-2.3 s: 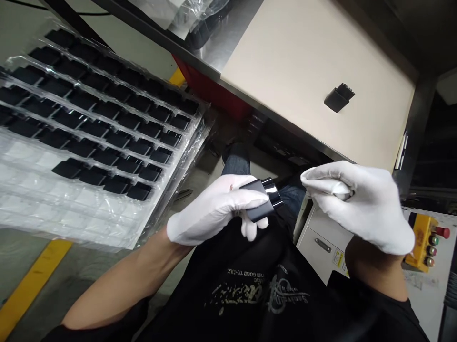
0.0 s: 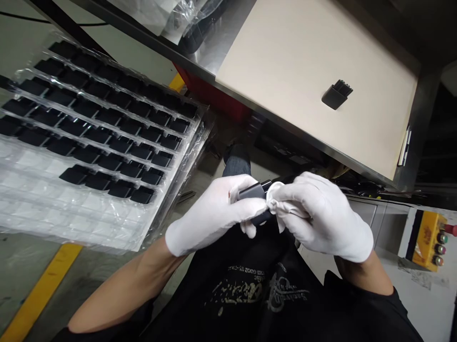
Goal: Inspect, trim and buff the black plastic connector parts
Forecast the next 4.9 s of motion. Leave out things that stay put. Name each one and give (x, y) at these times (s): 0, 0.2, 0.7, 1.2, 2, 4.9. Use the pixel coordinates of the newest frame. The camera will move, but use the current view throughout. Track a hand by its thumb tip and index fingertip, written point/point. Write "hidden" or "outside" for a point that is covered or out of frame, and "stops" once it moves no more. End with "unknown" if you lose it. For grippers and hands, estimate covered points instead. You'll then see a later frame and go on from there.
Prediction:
black plastic connector: (256, 200) (259, 205) (258, 203) (255, 187) (143, 182) (98, 174)
white wiping cloth: (277, 199) (285, 182) (277, 187) (294, 174) outside outside
black plastic connector: (337, 94) (337, 94) (337, 94) (337, 94) (337, 94) (344, 141)
left hand: (270, 206)/(259, 207) (270, 208)/(260, 212) (271, 206)/(260, 210) (266, 188)/(258, 187) (157, 182)/(153, 172) (340, 152)/(321, 140)
right hand: (282, 207)/(271, 204) (283, 186)/(278, 187) (280, 186)/(276, 189) (292, 175)/(287, 170) (284, 48)/(297, 31) (330, 213)/(333, 211)

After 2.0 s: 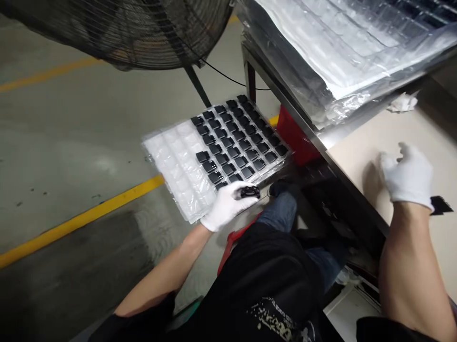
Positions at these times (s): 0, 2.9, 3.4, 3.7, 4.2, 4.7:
black plastic connector: (249, 192) (231, 174) stops
black plastic connector: (440, 205) (447, 264) (353, 245) (348, 246) (319, 227) (304, 213)
air blow gun with thin nozzle: hidden hidden hidden (411, 332) (324, 292) (323, 285)
left hand: (261, 198)/(255, 187) (430, 267)/(406, 241) (354, 248)/(342, 245) (349, 252)/(336, 248) (322, 234)/(311, 226) (305, 221)/(299, 217)
right hand: (385, 152)/(400, 144) (368, 325)/(370, 325) (397, 285)/(388, 284) (426, 335)/(421, 330) (321, 285)/(317, 291) (318, 281)/(316, 294)

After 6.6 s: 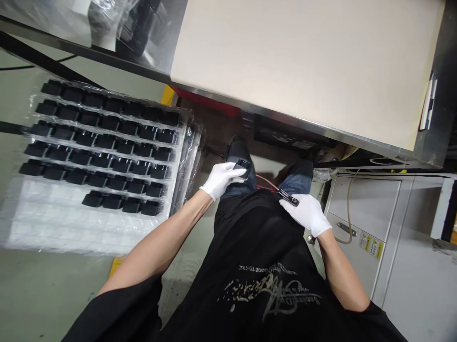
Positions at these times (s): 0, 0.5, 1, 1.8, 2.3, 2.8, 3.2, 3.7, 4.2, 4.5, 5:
black plastic connector: (242, 169) (242, 169) (272, 182) (287, 206) (283, 200) (267, 193) (259, 191) (254, 192) (260, 184) (255, 180) (257, 183)
air blow gun with thin nozzle: (288, 197) (291, 201) (371, 194) (377, 167) hidden hidden hidden hidden hidden hidden hidden
left hand: (249, 171)/(244, 171) (249, 174)/(246, 170) (280, 182)/(275, 187) (300, 208)/(270, 210) (295, 203)/(258, 200) (282, 205)/(245, 200) (266, 198)/(236, 193) (261, 192)/(239, 195) (274, 198)/(254, 186) (270, 193)/(251, 178) (264, 198)/(253, 182)
right hand: (282, 200)/(287, 207) (287, 206)/(296, 215) (360, 189)/(358, 185) (367, 167)/(372, 165) (361, 181)/(367, 177) (347, 170)/(349, 166) (331, 170)/(332, 166) (318, 170)/(318, 167) (312, 170)/(313, 167) (302, 174)/(301, 169) (276, 183)/(273, 176)

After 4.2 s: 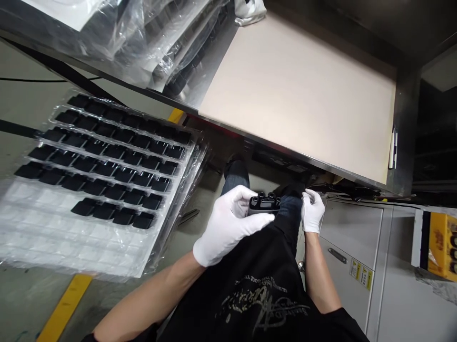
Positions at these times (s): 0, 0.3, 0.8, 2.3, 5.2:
black plastic connector: (264, 204) (259, 200) (253, 206) hidden hidden
left hand: (275, 217)/(258, 205) (271, 212)/(256, 198) (266, 216)/(257, 202) (121, 184)/(128, 180) outside
right hand: (305, 194)/(305, 191) (296, 196)/(295, 192) (274, 204)/(272, 197) (254, 213)/(251, 212) outside

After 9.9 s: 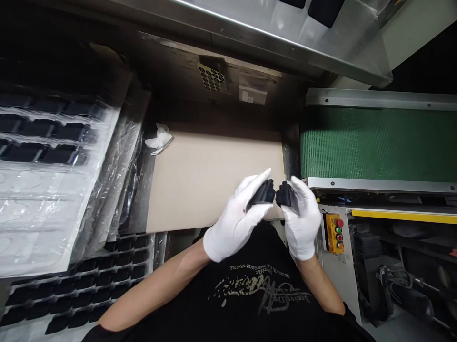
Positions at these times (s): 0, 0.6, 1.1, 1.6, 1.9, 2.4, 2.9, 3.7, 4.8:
black plastic connector: (263, 194) (261, 214) (265, 216) (265, 213) (262, 211) (240, 203) (244, 207) (250, 204) (249, 219)
black plastic connector: (286, 195) (295, 218) (298, 223) (281, 215) (278, 212) (275, 205) (272, 206) (273, 203) (268, 198)
left hand: (271, 205)/(273, 174) (279, 227)/(265, 179) (282, 231)/(267, 182) (265, 210)/(274, 181) (259, 211)/(273, 181) (237, 190)/(253, 195) (244, 205)/(254, 198) (255, 214)/(252, 192) (256, 231)/(249, 206)
right hand: (275, 201)/(288, 180) (279, 216)/(302, 189) (284, 219)/(308, 194) (283, 214)/(276, 186) (281, 215)/(267, 191) (285, 207)/(273, 198) (277, 202)/(269, 198) (270, 207)/(269, 193) (271, 203)/(264, 193)

